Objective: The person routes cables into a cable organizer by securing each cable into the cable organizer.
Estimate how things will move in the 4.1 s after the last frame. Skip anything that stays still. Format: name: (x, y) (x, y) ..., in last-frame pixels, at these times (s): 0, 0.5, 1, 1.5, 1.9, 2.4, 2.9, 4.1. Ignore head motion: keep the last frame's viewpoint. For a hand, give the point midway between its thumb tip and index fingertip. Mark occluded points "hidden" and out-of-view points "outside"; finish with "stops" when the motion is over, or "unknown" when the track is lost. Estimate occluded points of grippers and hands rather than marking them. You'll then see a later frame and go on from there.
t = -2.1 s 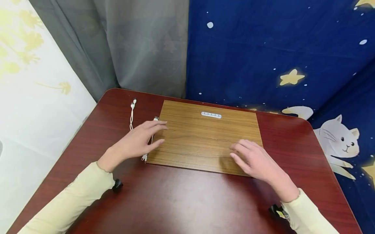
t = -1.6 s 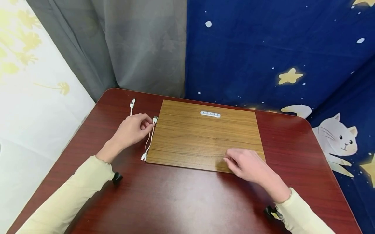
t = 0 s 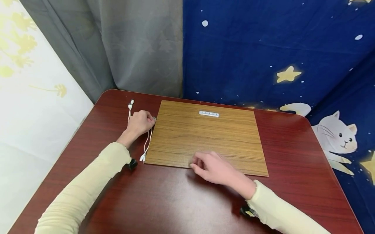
short white USB cable: (148, 138) (148, 139) (148, 139) (147, 138) (146, 138) (144, 137) (144, 131) (146, 124)
left hand: (148, 121) (148, 122) (148, 123) (147, 123) (146, 121) (144, 118) (143, 111) (144, 102)
right hand: (189, 167) (172, 163) (169, 161) (168, 159) (163, 157) (160, 156) (161, 152) (143, 146)

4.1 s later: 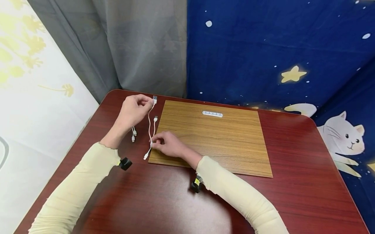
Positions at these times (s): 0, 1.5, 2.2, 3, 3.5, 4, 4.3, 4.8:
short white USB cable: (150, 124) (176, 126) (191, 128) (200, 129) (202, 129) stops
left hand: (148, 102) (169, 102) (187, 105) (195, 108) (197, 110) stops
right hand: (147, 145) (173, 151) (188, 153) (196, 155) (198, 154) (199, 151) (199, 149) (200, 147)

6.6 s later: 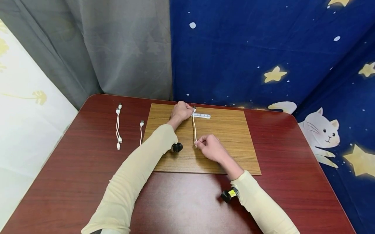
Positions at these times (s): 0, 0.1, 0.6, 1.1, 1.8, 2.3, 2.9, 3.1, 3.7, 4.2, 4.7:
left hand: (189, 111) (189, 111) (188, 112) (188, 112) (187, 112) (187, 112) (189, 112) (189, 112) (186, 111) (180, 109) (167, 109)
right hand: (193, 145) (193, 145) (192, 146) (191, 147) (193, 147) (193, 147) (191, 148) (191, 148) (190, 147) (185, 148) (179, 149)

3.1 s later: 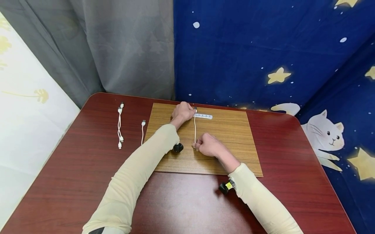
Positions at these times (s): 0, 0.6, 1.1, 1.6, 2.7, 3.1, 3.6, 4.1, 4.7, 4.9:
short white USB cable: (142, 140) (142, 140) (142, 140) (142, 140) (142, 140) (138, 147) stops
left hand: (190, 112) (188, 111) (181, 109) (169, 109) (140, 119) (137, 123) stops
right hand: (192, 149) (191, 147) (186, 149) (180, 149) (169, 152) (168, 152) (163, 153) (159, 154) (151, 155) (148, 155)

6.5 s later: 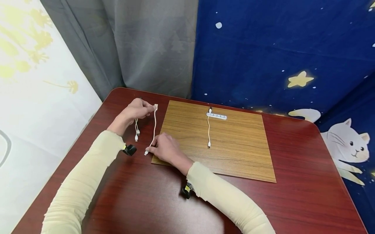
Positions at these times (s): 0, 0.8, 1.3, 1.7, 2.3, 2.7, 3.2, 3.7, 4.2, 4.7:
short white USB cable: (154, 131) (156, 123) (157, 119) (157, 118) (158, 118) (164, 121) (172, 119) (182, 118) (189, 120) (198, 121)
left hand: (150, 110) (153, 105) (154, 101) (152, 97) (152, 95) (156, 97) (165, 94) (173, 95) (182, 96) (191, 98)
right hand: (146, 150) (144, 142) (143, 139) (145, 141) (150, 143) (158, 146) (168, 144) (178, 144) (186, 145) (192, 146)

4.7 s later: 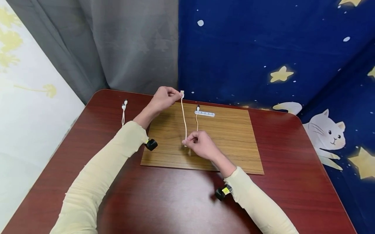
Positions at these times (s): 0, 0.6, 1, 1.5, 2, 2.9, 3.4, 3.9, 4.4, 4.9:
short white USB cable: (185, 119) (192, 120) (197, 120) (201, 120) (201, 122) (202, 124) stops
left hand: (178, 96) (186, 97) (192, 97) (196, 98) (196, 100) (197, 104) (198, 105) stops
right hand: (181, 144) (188, 145) (191, 144) (194, 145) (196, 145) stops

